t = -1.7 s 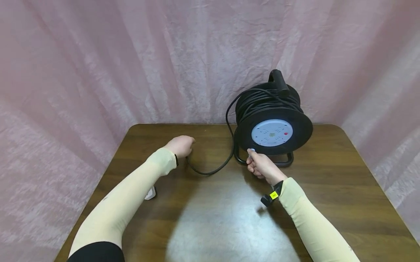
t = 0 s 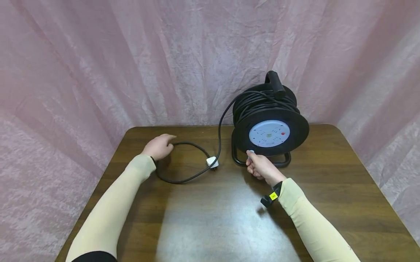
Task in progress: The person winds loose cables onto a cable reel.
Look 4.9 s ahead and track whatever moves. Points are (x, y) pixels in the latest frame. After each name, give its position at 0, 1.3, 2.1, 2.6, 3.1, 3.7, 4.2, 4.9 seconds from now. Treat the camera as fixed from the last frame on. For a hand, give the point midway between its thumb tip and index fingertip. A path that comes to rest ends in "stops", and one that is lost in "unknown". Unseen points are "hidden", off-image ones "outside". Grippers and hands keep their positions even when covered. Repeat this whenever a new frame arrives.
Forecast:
black cable with white plug: (180, 182) (194, 177) (200, 178) (197, 177) (199, 172) (200, 169) (200, 165) (196, 164)
left hand: (174, 140) (214, 134) (221, 143) (221, 146) (221, 148) (220, 151) (216, 157) (212, 158)
right hand: (245, 158) (241, 155) (236, 151) (234, 146) (234, 141) (238, 134) (243, 130) (251, 127)

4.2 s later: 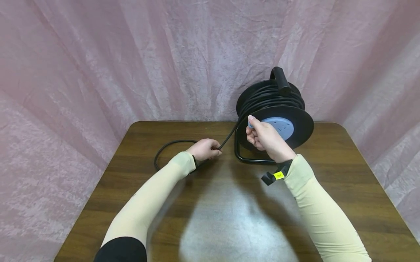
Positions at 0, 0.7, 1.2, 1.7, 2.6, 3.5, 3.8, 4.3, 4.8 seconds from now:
black cable with white plug: (202, 160) (199, 160) (199, 160) (201, 161) (212, 158) (213, 158) (214, 158) (212, 155) (205, 150)
left hand: (219, 153) (214, 154) (212, 155) (211, 155) (212, 163) (212, 164) (213, 164) (210, 161) (201, 154)
right hand: (246, 127) (255, 124) (263, 121) (274, 120) (296, 125) (301, 135) (299, 140) (292, 148) (281, 155)

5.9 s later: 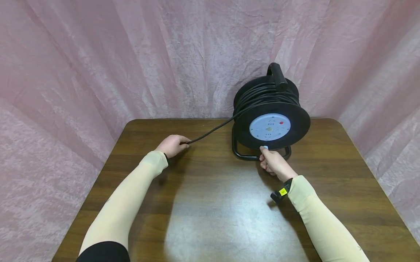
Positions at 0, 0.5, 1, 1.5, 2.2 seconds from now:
black cable with white plug: (199, 138) (203, 134) (206, 129) (211, 128) (221, 128)
left hand: (188, 145) (191, 143) (194, 141) (200, 141) (217, 134)
right hand: (258, 154) (247, 153) (239, 149) (233, 142) (240, 127)

